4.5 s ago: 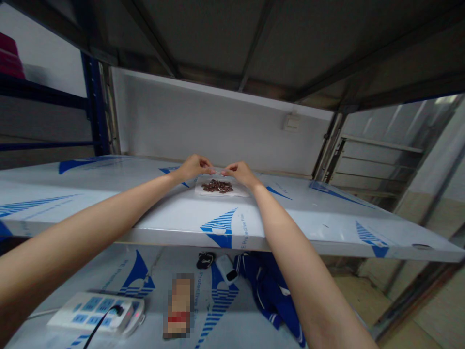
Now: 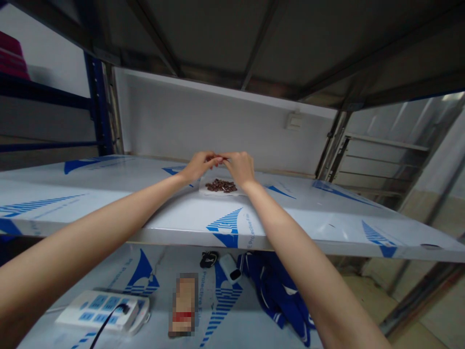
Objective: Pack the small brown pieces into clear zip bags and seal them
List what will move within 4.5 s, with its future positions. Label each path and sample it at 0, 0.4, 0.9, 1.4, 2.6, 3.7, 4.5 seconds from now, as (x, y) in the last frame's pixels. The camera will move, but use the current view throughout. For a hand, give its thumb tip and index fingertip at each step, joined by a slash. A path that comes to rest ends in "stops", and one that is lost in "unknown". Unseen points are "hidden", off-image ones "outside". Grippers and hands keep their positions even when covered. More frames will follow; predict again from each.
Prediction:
small clear zip bag: (220, 167) (219, 167) (215, 169) (222, 167) (210, 167) (210, 169) (213, 171)
left hand: (223, 159)/(221, 165) (222, 158)/(219, 165) (215, 158)/(210, 166) (217, 163)/(211, 173) (212, 173)/(217, 151) (217, 174)/(217, 154) (222, 179)/(223, 158)
right hand: (222, 159)/(218, 156) (220, 158)/(215, 156) (219, 162)/(219, 159) (229, 161)/(228, 165) (228, 182)/(226, 181) (226, 167)/(225, 168) (218, 164)/(217, 161)

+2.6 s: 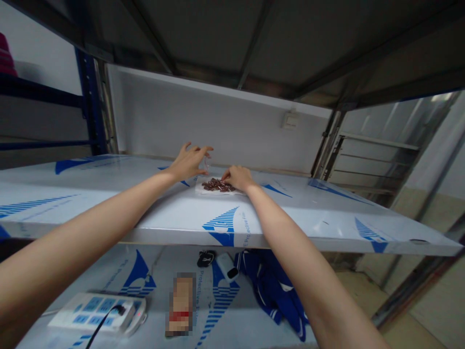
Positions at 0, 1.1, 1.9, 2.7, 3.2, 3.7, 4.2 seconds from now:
left hand: (208, 172)/(213, 150) (213, 174)/(213, 153) (217, 178)/(219, 157) (217, 171)/(215, 152) (215, 166)/(210, 148) (217, 173)/(216, 154) (213, 165)/(210, 148)
right hand: (225, 181)/(223, 180) (222, 166)/(221, 167) (214, 163)/(213, 161) (225, 158)/(225, 157) (226, 185)/(224, 185) (214, 162)/(213, 160) (222, 187)/(223, 185)

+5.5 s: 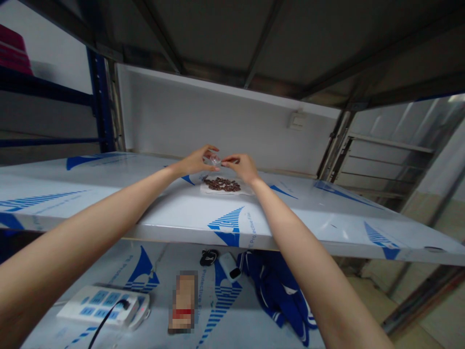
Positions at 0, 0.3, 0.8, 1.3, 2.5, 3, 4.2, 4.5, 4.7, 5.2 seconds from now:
small clear zip bag: (210, 166) (211, 169) (211, 168) (211, 171) (202, 170) (213, 170) (205, 168) (210, 170) (210, 170) (199, 170)
left hand: (221, 170)/(219, 152) (224, 174)/(223, 155) (223, 173)/(222, 155) (222, 175)/(223, 159) (214, 164)/(215, 158) (222, 169)/(226, 161) (216, 163)/(217, 158) (221, 168)/(223, 162) (221, 169)/(223, 161) (206, 160)/(209, 149)
right hand: (222, 162)/(222, 161) (219, 160)/(215, 159) (220, 162)/(218, 160) (218, 165)/(216, 164) (229, 183)/(225, 182) (216, 158)/(217, 157) (219, 163)/(220, 162) (216, 161)/(217, 160) (217, 160)/(217, 160) (220, 172)/(218, 167)

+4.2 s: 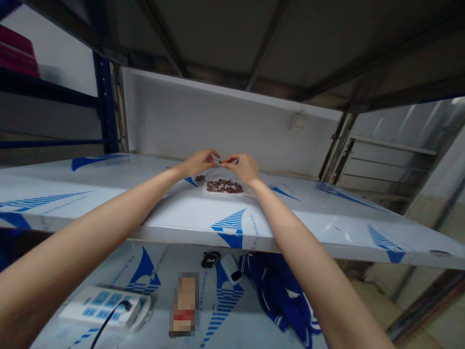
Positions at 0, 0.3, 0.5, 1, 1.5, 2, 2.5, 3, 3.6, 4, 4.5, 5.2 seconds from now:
small clear zip bag: (208, 170) (212, 172) (213, 171) (202, 172) (212, 171) (219, 165) (219, 165) (228, 172) (228, 174) (229, 176) (230, 175) (232, 174)
left hand: (218, 165)/(219, 160) (224, 170)/(226, 164) (223, 170)/(226, 163) (208, 161)/(211, 151) (215, 173)/(222, 155) (223, 167)/(225, 145) (222, 164)/(218, 147) (230, 167)/(225, 168) (228, 175)/(226, 168) (228, 180)/(229, 173) (229, 180)/(227, 181) (229, 173)/(227, 173)
right hand: (222, 164)/(222, 163) (219, 163)/(220, 162) (220, 161)/(220, 161) (222, 174)/(221, 169) (218, 169)/(212, 163) (221, 161)/(222, 155) (220, 165)/(221, 160) (228, 161)/(225, 163) (223, 166)/(226, 169) (223, 168)/(224, 165) (225, 168)/(227, 168) (228, 160)/(231, 163)

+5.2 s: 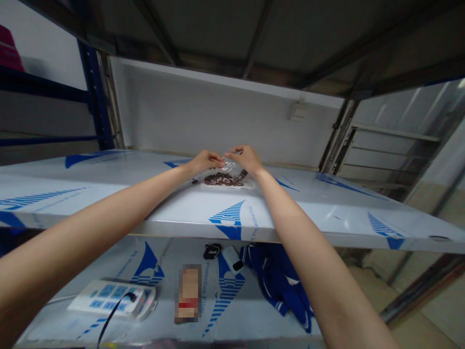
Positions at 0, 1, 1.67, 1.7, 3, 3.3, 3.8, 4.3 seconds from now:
small clear zip bag: (230, 167) (230, 157) (227, 161) (227, 160) (214, 161) (213, 159) (211, 162) (216, 163)
left hand: (227, 166)/(224, 165) (227, 150)/(223, 151) (226, 146)/(223, 150) (226, 147)/(223, 150) (220, 148)/(219, 154) (212, 145)/(214, 150) (220, 147)/(214, 154) (213, 154)/(210, 158)
right hand: (225, 153)/(229, 155) (231, 141)/(230, 141) (227, 142)/(228, 146) (227, 142)/(228, 146) (219, 149)/(212, 146) (218, 148)/(218, 143) (216, 151)/(211, 157) (229, 154)/(225, 159)

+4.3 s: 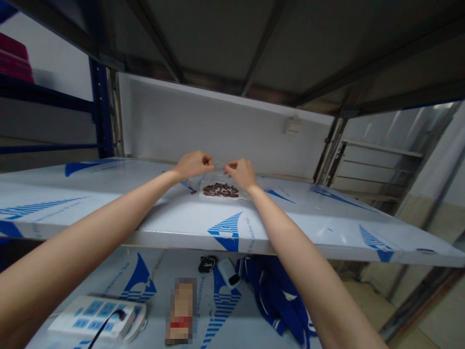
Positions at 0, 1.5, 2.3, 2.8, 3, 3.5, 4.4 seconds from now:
small clear zip bag: (215, 174) (192, 171) (201, 174) (202, 174) (203, 175) stops
left hand: (213, 166)/(209, 170) (205, 172)/(201, 160) (209, 179)/(206, 166) (208, 180)/(206, 166) (210, 183)/(209, 168) stops
right hand: (228, 166)/(224, 170) (210, 166)/(209, 167) (222, 185)/(219, 181) (220, 189)/(220, 189) (221, 179)/(221, 178) (219, 186)/(219, 185) (222, 187)/(219, 187)

